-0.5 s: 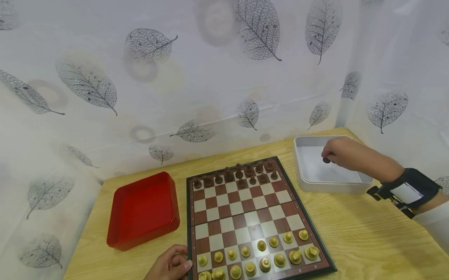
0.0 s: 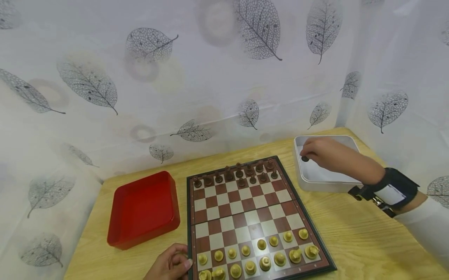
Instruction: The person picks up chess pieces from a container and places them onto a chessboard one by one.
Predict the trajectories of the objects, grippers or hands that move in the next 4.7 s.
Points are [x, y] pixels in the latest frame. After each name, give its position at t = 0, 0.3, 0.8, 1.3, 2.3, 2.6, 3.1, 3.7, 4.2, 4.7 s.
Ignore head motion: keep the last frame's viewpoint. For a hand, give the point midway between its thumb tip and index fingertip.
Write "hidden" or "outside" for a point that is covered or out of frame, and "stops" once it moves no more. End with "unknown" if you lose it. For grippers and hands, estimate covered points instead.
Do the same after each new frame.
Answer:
dark brown chess pawn: [305, 158] [290, 160] [261, 166] [238, 174] [230, 186] stops
right hand: [304, 158] [288, 159] [263, 165] [235, 174] [227, 186] [227, 187] [229, 181] [264, 156] [300, 148] [320, 147]

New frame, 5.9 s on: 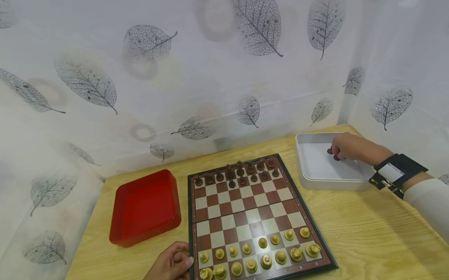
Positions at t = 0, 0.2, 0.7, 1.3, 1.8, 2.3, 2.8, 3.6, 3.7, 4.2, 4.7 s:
dark brown chess pawn: [337, 156] [338, 157] [338, 158] [327, 151] [305, 146] [281, 151] [253, 162] [227, 176] [225, 177] [220, 184] [220, 187]
right hand: [338, 157] [338, 158] [339, 158] [326, 151] [305, 145] [279, 150] [254, 161] [226, 176] [223, 177] [216, 183] [216, 187]

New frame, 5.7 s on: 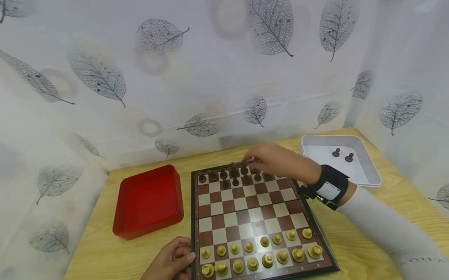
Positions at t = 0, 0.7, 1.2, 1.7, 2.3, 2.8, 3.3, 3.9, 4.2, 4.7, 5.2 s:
dark brown chess pawn: [336, 152] [336, 152] [336, 152] [337, 153] [336, 151] [328, 144] [302, 148] [273, 161] [259, 166] [238, 171] [219, 177]
right hand: [247, 166] [312, 143] [330, 145] [334, 153] [336, 151] [329, 142] [302, 145] [272, 158] [258, 164] [239, 170] [218, 176]

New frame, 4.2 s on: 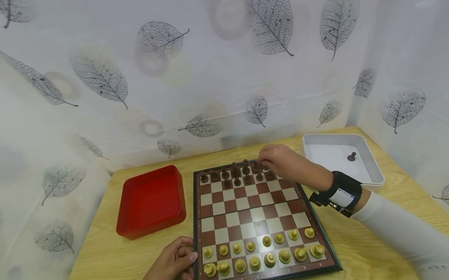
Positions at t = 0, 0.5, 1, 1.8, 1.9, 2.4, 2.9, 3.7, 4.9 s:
dark brown chess pawn: [260, 166] [240, 171] [221, 177] [215, 184] stops
right hand: [260, 164] [240, 170] [220, 176] [212, 183] [212, 185] [212, 187] [217, 180] [292, 139] [348, 154]

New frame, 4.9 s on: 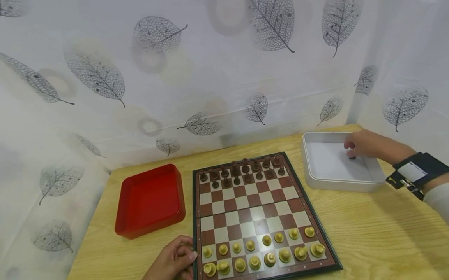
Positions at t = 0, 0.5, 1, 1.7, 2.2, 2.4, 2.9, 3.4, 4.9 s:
dark brown chess pawn: [352, 156] [351, 156] [352, 155] [329, 152] [299, 160] [286, 162] [257, 168] [225, 175] hidden
right hand: [348, 153] [353, 156] [353, 154] [328, 152] [298, 160] [287, 162] [258, 167] [227, 175] unknown

